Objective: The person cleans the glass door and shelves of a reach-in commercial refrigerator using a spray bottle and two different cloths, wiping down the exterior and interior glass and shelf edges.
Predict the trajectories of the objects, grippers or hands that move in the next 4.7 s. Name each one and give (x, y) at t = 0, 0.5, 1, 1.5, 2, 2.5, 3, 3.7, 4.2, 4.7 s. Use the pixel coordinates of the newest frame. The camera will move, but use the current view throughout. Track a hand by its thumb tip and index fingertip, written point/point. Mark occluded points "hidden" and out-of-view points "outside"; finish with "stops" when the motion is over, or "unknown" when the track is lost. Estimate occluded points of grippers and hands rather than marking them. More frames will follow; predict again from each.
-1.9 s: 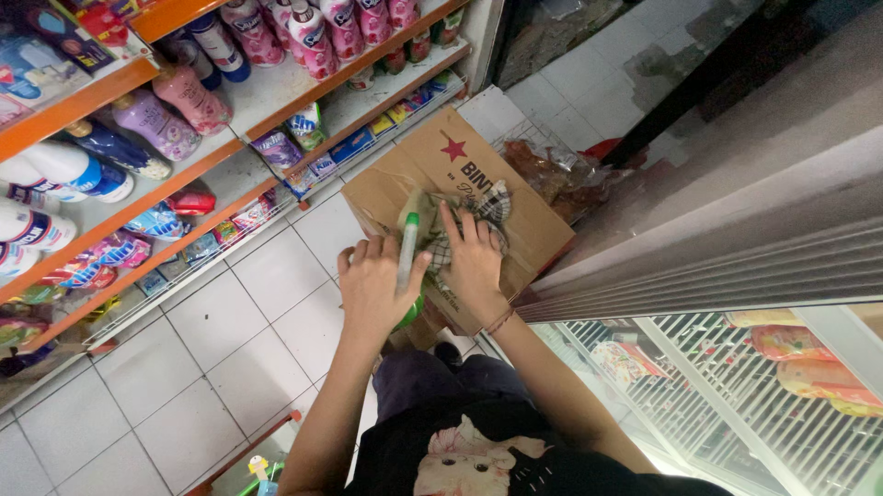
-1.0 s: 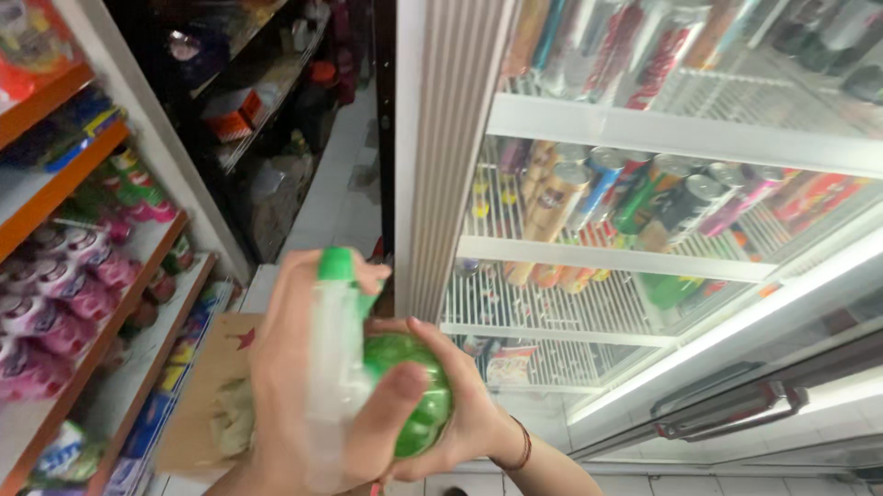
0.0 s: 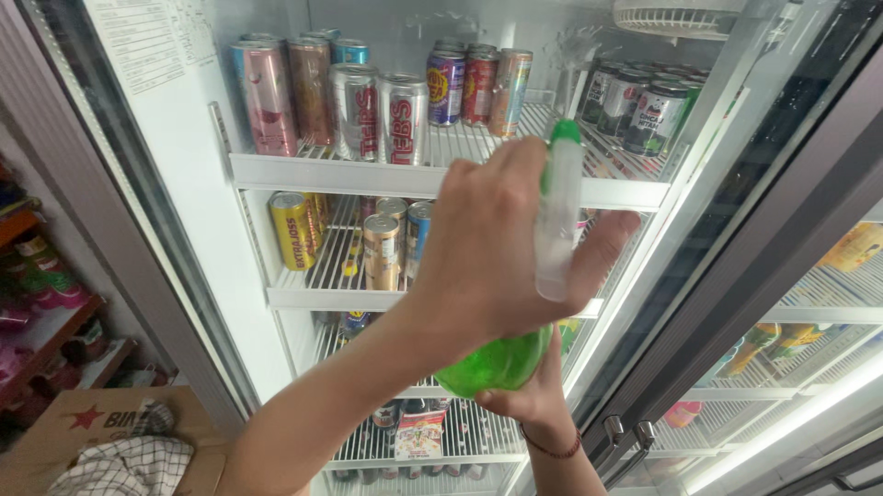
green spray bottle: (513, 317) (455, 486) outside outside outside outside outside outside outside outside
olive green cloth: outside outside outside outside outside outside outside (68, 394) (8, 419) (28, 444)
left hand: (632, 233)/(551, 204) (519, 439)/(473, 382) outside/(498, 463) outside/(370, 483) outside outside outside outside outside outside
right hand: (486, 395)/(512, 297) outside/(447, 443) outside outside outside outside/(14, 464) outside/(60, 477) (84, 397)/(103, 366) (2, 450)/(58, 395) (81, 460)/(122, 402)

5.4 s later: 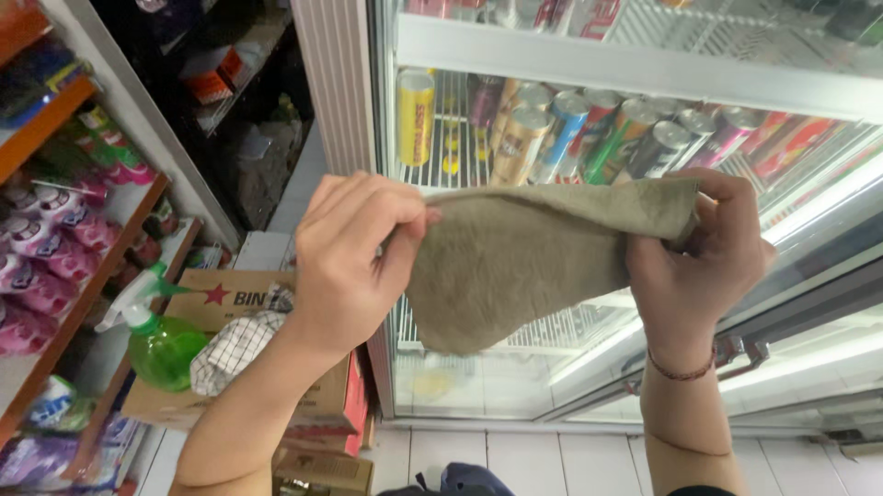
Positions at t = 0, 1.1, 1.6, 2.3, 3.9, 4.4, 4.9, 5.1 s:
olive green cloth: (531, 255) outside outside hidden outside outside (870, 162) outside
left hand: (428, 221)/(417, 215) outside outside unknown
right hand: (654, 217)/(672, 199) outside outside unknown

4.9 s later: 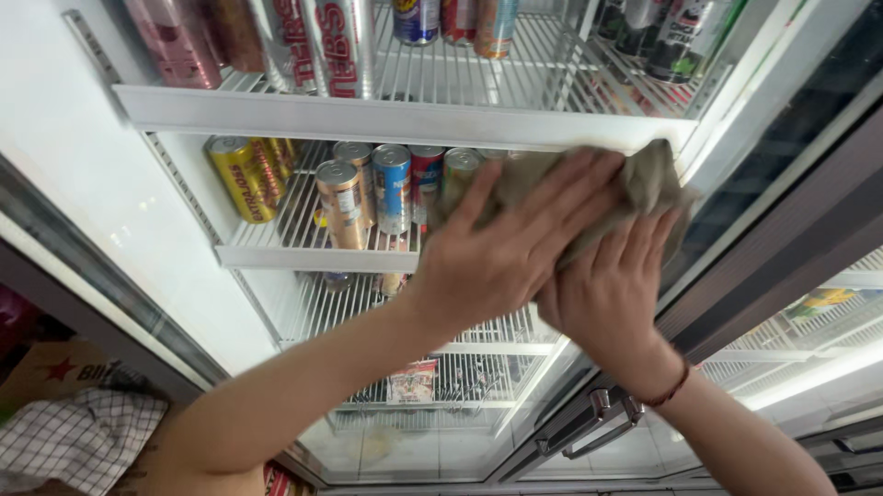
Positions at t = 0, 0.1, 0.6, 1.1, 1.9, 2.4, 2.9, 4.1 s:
olive green cloth: (573, 204) (598, 66) (389, 308) (258, 177) (95, 183) (249, 386) (162, 232) (347, 392)
left hand: (577, 241)/(619, 181) (559, 139)/(587, 62) (373, 325)/(383, 286) (215, 243)/(204, 179) unknown
right hand: (548, 256)/(604, 192) (558, 165)/(646, 85) (383, 332)/(411, 289) (248, 240)/(301, 174) (89, 213)/(103, 149) (231, 409)/(238, 372) unknown

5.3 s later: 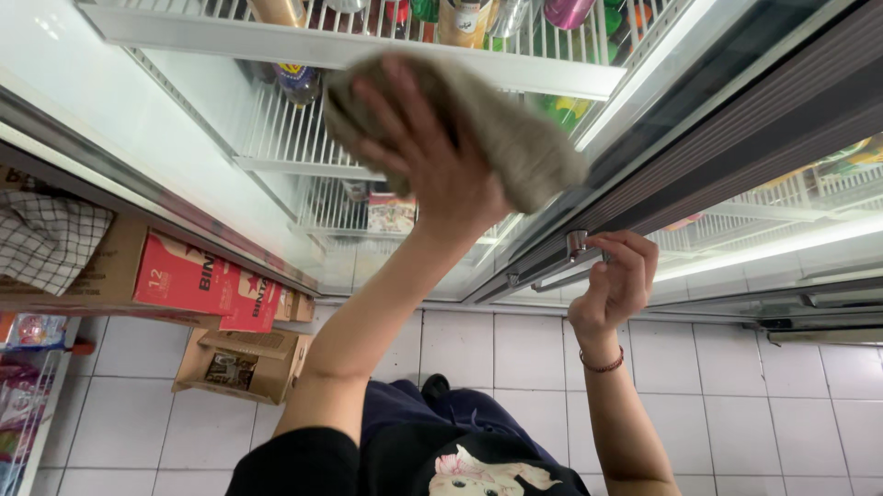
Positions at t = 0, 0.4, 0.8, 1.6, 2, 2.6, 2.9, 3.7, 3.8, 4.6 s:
olive green cloth: (448, 131) (457, 224) (470, 194) (401, 255) (397, 156) (283, 231) (275, 257) (360, 273) (354, 234) (401, 226)
left hand: (525, 134)/(444, 75) (489, 220)/(474, 196) (533, 198)/(455, 180) (439, 253)/(396, 232) (459, 156)/(419, 116) (331, 224)/(278, 216) (307, 247)/(258, 246) (387, 280)/(389, 263) (401, 250)/(386, 227) (447, 248)/(434, 211)
right hand: (606, 257)/(598, 242) (578, 261)/(571, 256) (596, 262)/(592, 260) (544, 274)/(538, 269) (480, 278)/(472, 273) (395, 287)/(388, 283) (389, 298)/(383, 295) (432, 308)/(430, 306) (446, 305)/(444, 304) (465, 305)/(465, 303)

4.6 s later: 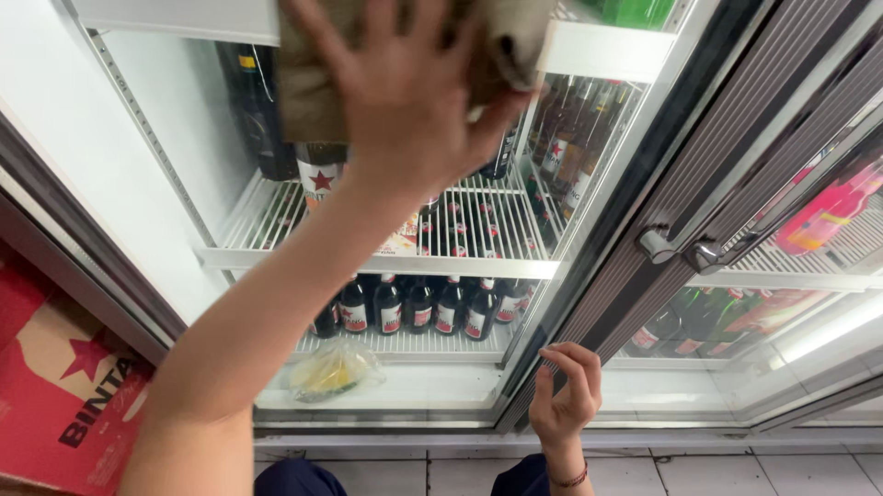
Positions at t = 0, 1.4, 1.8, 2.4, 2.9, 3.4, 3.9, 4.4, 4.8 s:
olive green cloth: (407, 62) (486, 367) (393, 273) (317, 395) (288, 248) (252, 371) (217, 281) (287, 427) (333, 335)
left hand: (527, 106)/(486, 14) (504, 367)/(531, 365) (406, 292)/(427, 265) (355, 397)/(338, 371) (314, 258)/(309, 215) (290, 373)/(249, 356) (230, 279)/(190, 245) (281, 419)/(287, 415) (373, 353)/(352, 330)
right hand: (545, 361)/(546, 352) (519, 431)/(518, 420) (483, 434)/(480, 424) (433, 442)/(428, 431) (388, 424)/(382, 415) (381, 448)/(374, 437) (343, 447)/(335, 439) (353, 469)/(344, 462) (383, 439)/(378, 432)

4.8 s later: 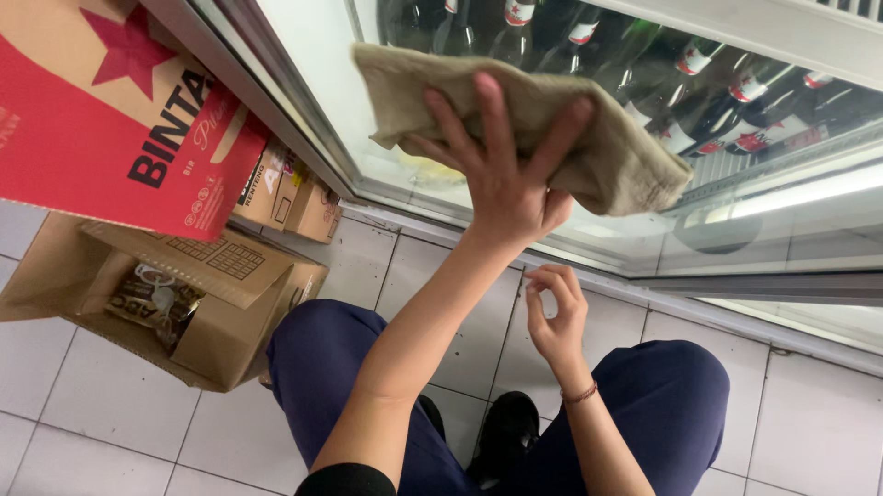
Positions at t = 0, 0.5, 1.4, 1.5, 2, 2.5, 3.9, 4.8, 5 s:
olive green cloth: (517, 127) (480, 224) (614, 236) (722, 209) (716, 280) (684, 133) (331, 170) hidden hidden
left hand: (570, 174)/(565, 131) (505, 244)/(516, 216) (615, 250)/(638, 245) (725, 232)/(824, 245) (685, 282)/(735, 293) (691, 187)/(794, 174) (383, 164)/(299, 149) unknown
right hand: (534, 286)/(530, 276) (612, 288)/(610, 278) (753, 359)/(759, 348) (756, 363)/(760, 352) (738, 367)/(744, 356) (654, 326)/(653, 315) (450, 278)/(440, 269) unknown

